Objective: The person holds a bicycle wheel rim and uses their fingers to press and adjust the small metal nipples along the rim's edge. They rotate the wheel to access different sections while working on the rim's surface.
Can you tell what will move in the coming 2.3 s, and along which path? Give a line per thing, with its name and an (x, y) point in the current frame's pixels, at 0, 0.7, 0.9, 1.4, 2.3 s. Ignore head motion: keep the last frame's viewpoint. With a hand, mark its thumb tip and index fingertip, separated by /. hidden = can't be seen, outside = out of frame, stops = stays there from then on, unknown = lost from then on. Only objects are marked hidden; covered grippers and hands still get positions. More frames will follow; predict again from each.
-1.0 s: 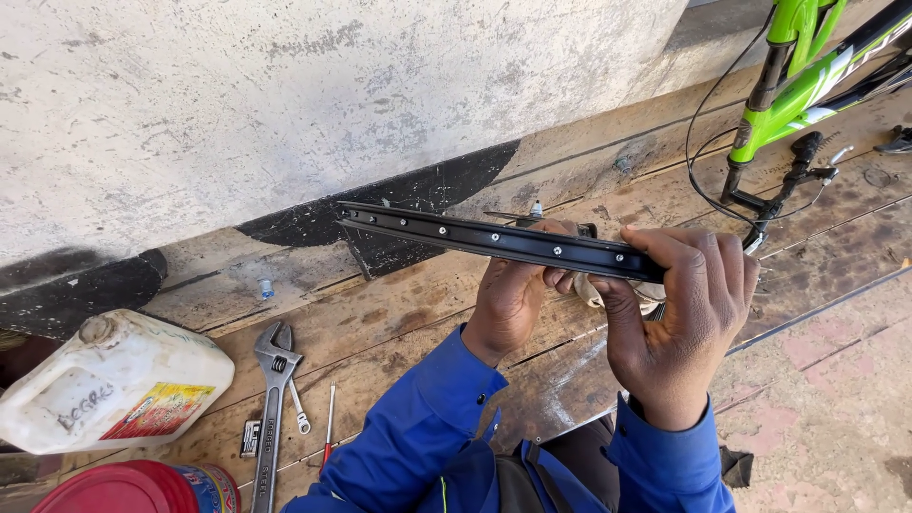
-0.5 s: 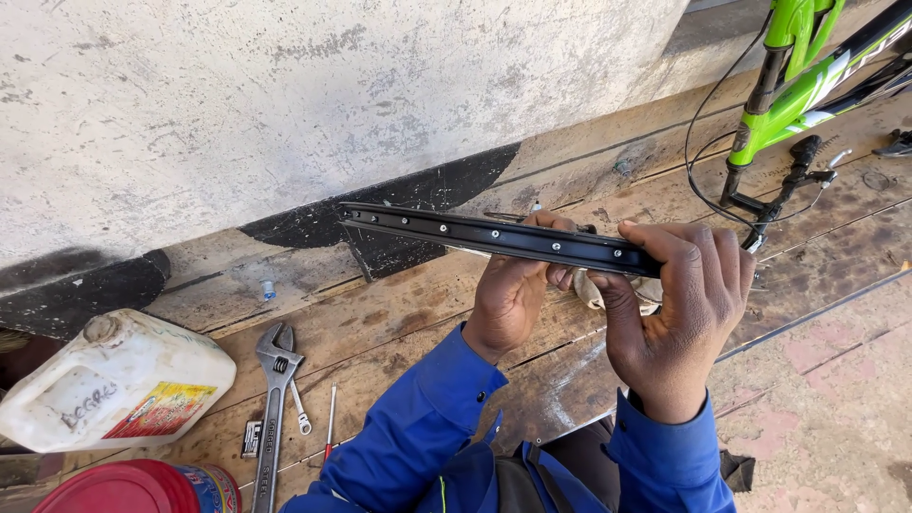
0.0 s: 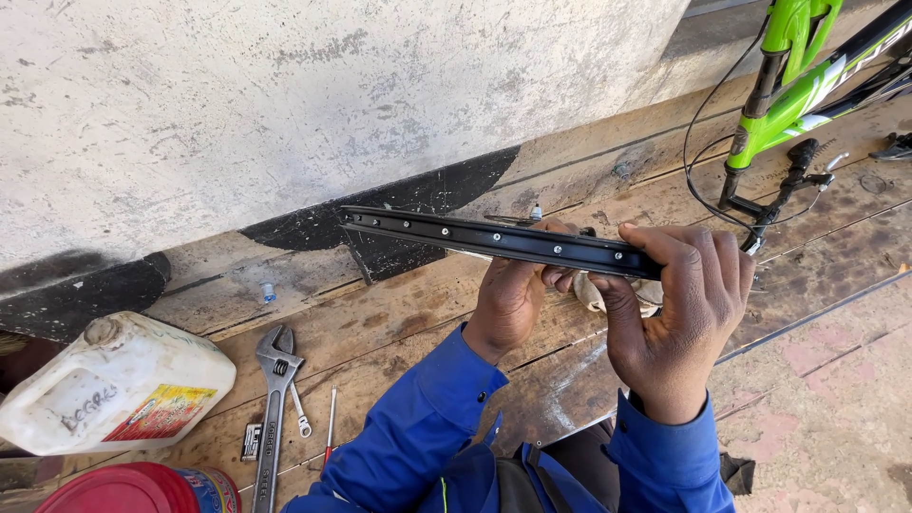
left hand: (547, 239)/(578, 252) (553, 252)/(565, 263) (551, 240)/(549, 274) (550, 252)/(560, 268) (547, 257)/(574, 248)

